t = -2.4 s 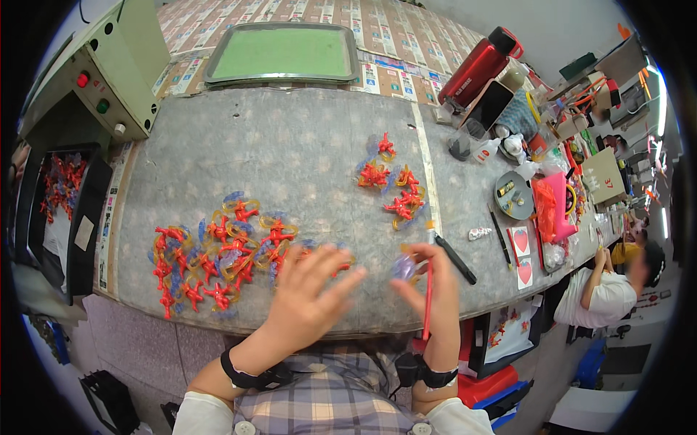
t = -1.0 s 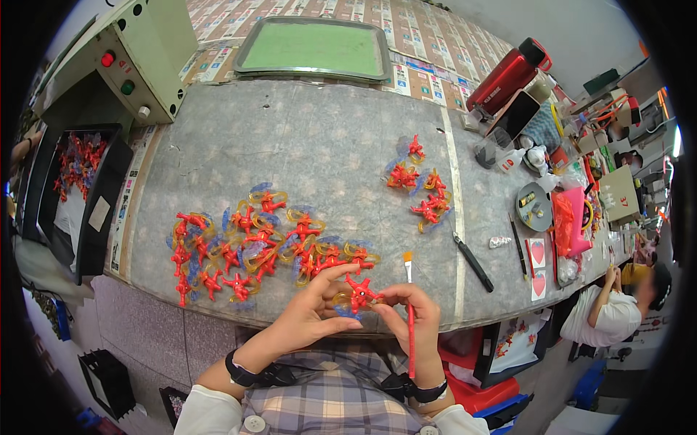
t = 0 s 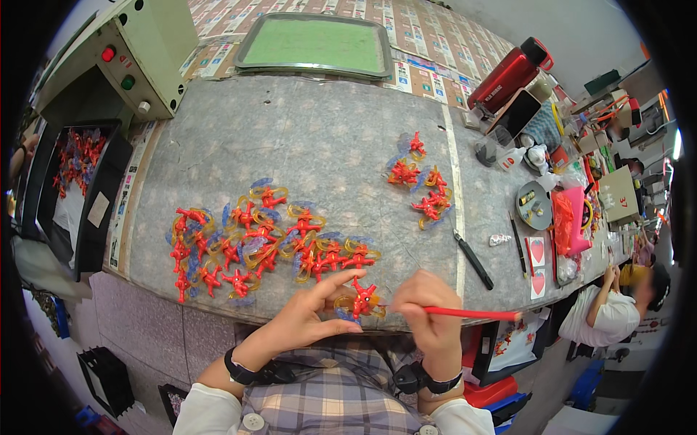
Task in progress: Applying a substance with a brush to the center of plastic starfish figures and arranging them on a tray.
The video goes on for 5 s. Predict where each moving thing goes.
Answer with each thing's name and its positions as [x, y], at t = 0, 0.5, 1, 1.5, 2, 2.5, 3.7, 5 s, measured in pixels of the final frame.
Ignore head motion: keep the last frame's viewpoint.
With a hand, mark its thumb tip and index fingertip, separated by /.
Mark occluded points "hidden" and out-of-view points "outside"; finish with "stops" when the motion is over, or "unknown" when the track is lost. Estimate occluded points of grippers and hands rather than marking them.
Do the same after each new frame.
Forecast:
red-handled paintbrush: [457, 312] [421, 313] [448, 301] [403, 308] [399, 304] [410, 309] [446, 321] [466, 275]
left hand: [358, 330]/[359, 270] [354, 329]/[352, 268] [356, 326]/[351, 268] [355, 324]/[357, 268] [359, 329]/[354, 268] [365, 340]/[355, 262] [363, 332]/[360, 278] [371, 331]/[371, 283]
right hand: [390, 297]/[398, 296] [391, 295]/[379, 293] [404, 293]/[395, 292] [366, 297]/[371, 294] [371, 304]/[365, 294] [376, 306]/[376, 293] [377, 307]/[389, 306] [428, 251]/[426, 250]

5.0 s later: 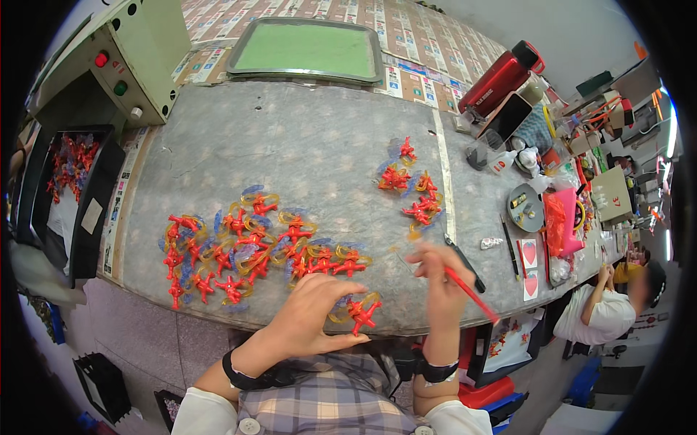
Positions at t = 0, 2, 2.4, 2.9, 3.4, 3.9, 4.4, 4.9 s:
red-handled paintbrush: [457, 279] [410, 314] [413, 316] [417, 313] [415, 321] [544, 338] [505, 292] [441, 229]
red plastic starfish figure: [359, 312] [351, 255] [351, 255] [351, 255] [351, 255] hidden hidden hidden
red plastic starfish figure: [418, 213] [355, 302] [362, 306] [368, 307] [365, 307] [552, 309] hidden hidden
left hand: [363, 336]/[363, 288] [361, 335]/[364, 275] [356, 329]/[356, 276] [361, 330]/[349, 266] [359, 334]/[344, 264] [320, 308]/[296, 253] [316, 295]/[317, 267] [317, 300]/[320, 280]
right hand: [419, 257]/[416, 255] [371, 306]/[372, 291] [380, 310]/[378, 300] [386, 309]/[387, 302] [380, 313]/[383, 305] [553, 319]/[551, 320] [535, 335]/[532, 333] [435, 226]/[440, 211]

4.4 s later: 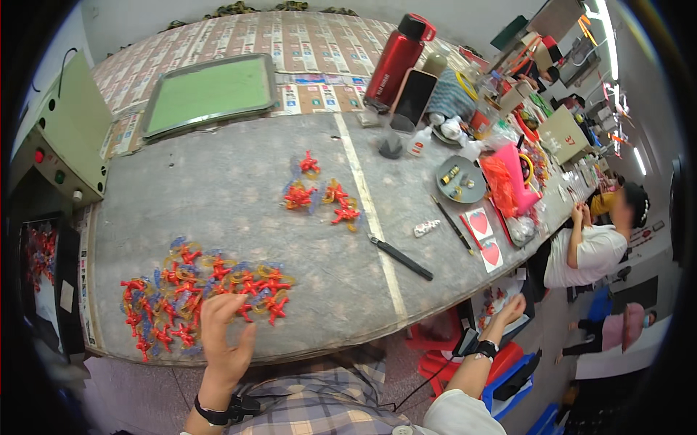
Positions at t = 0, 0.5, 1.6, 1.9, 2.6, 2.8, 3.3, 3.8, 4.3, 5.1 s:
red-handled paintbrush: [459, 271] [368, 228] [342, 324] [367, 316] [347, 321] [388, 300] [388, 304] [353, 309] [313, 286] [374, 317]
red plastic starfish figure: [345, 213] [346, 212] [286, 324] [284, 328] [281, 324] [281, 322] [283, 326] [288, 321] [286, 298] [283, 329]
left hand: [253, 325]/[242, 300] [255, 329]/[248, 311] [293, 352]/[281, 298] [288, 355]/[277, 302] [289, 351]/[281, 299] [284, 349]/[278, 298] [286, 352]/[277, 301] [294, 346]/[289, 303] [295, 306]/[289, 262] [303, 344]/[281, 290]
right hand: [520, 296]/[518, 294] [361, 227]/[360, 212] [308, 323]/[302, 309] [348, 310]/[323, 309] [288, 312]/[297, 320] [333, 286]/[336, 311] [340, 293]/[341, 312] [314, 306]/[317, 304] [291, 305]/[299, 297] [318, 315]/[322, 320]

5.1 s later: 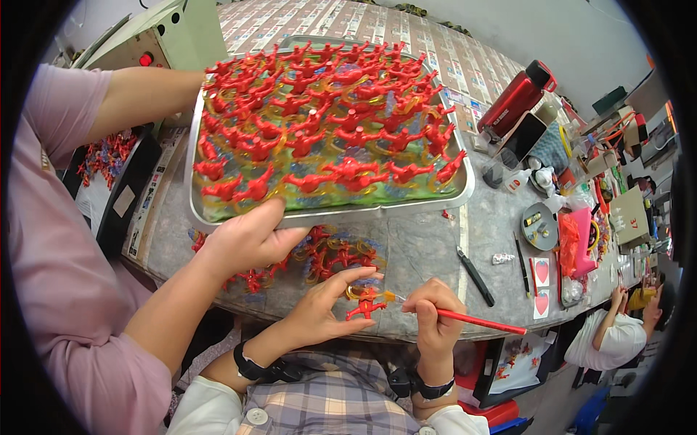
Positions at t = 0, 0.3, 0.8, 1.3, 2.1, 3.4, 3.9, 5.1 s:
red-handled paintbrush: [455, 315] [427, 322] [511, 286] [444, 206] [433, 301] [446, 312] [417, 322] [429, 320]
red plastic starfish figure: [365, 303] [361, 301] [385, 297] hidden hidden hidden hidden hidden
red plastic starfish figure: [440, 201] [440, 201] [440, 201] [437, 204] [414, 287] [364, 289] [366, 295] [388, 312]
left hand: [371, 324]/[372, 268] [370, 321]/[367, 270] [390, 313]/[401, 274] [388, 289]/[397, 258] [409, 307]/[420, 256] [366, 322]/[363, 262] [359, 316]/[369, 265] [380, 329]/[391, 281]
right hand: [409, 299]/[407, 305] [385, 300]/[387, 300] [492, 257]/[483, 253] [440, 204]/[444, 189] [419, 299]/[417, 281] [452, 289]/[401, 285] [377, 309]/[384, 294] [400, 290]/[390, 308]

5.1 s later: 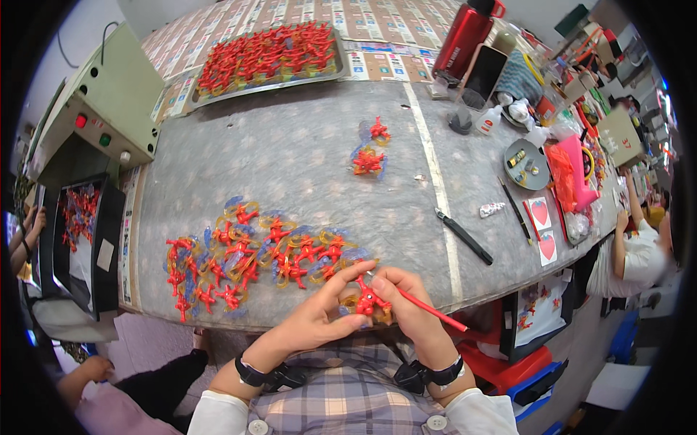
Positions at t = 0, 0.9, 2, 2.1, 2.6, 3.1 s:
red-handled paintbrush: [416, 301] [419, 299] [425, 303] [426, 303] [523, 284] [609, 206]
red plastic starfish figure: [368, 301] [376, 293] [381, 296] [381, 296] [391, 291] [384, 268]
left hand: [363, 321]/[367, 265] [389, 316]/[373, 255] [370, 291]/[388, 269] [370, 291]/[390, 269] [389, 314]/[394, 261] [392, 290]/[371, 233]
right hand: [375, 276]/[370, 296] [392, 276]/[379, 283] [391, 286]/[396, 291] [391, 287]/[397, 291] [535, 264]/[502, 254] [599, 207]/[600, 207]

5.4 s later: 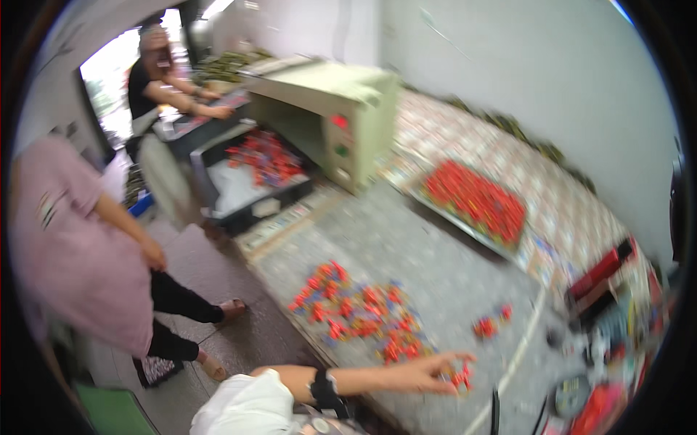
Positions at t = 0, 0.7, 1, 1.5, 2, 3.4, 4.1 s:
red-handled paintbrush: hidden [445, 392] [437, 397] [457, 380] hidden [511, 340] [494, 387]
red plastic starfish figure: [460, 376] [434, 389] [436, 387] [432, 403] outside hidden hidden
red plastic starfish figure: [484, 328] [484, 328] [484, 328] [484, 328] [484, 328] [489, 342] [457, 378]
red plastic starfish figure: [489, 326] [489, 326] [489, 326] [489, 326] [489, 326] [468, 335] [524, 314]
left hand: [451, 391]/[470, 355] [424, 412]/[451, 371] [425, 414]/[452, 375] [414, 420]/[449, 391] [405, 404]/[440, 376] [410, 393]/[433, 378] [419, 399]/[443, 356]

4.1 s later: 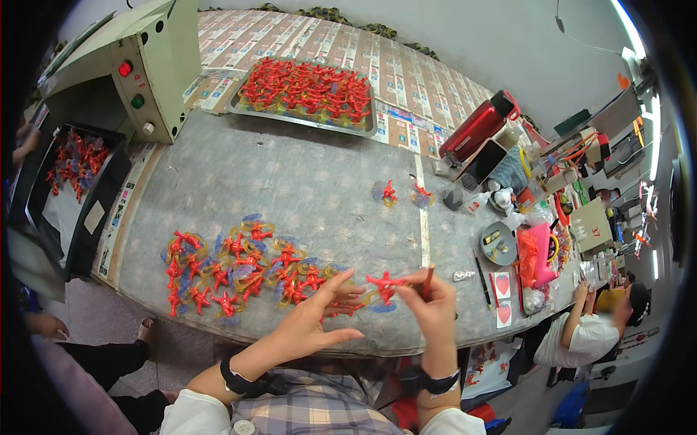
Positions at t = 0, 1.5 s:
red-handled paintbrush: [428, 279] [429, 334]
red plastic starfish figure: [384, 288] [347, 313]
left hand: [361, 331]/[355, 273] [346, 341]/[349, 293]
right hand: [395, 289]/[400, 280] [388, 317]/[384, 330]

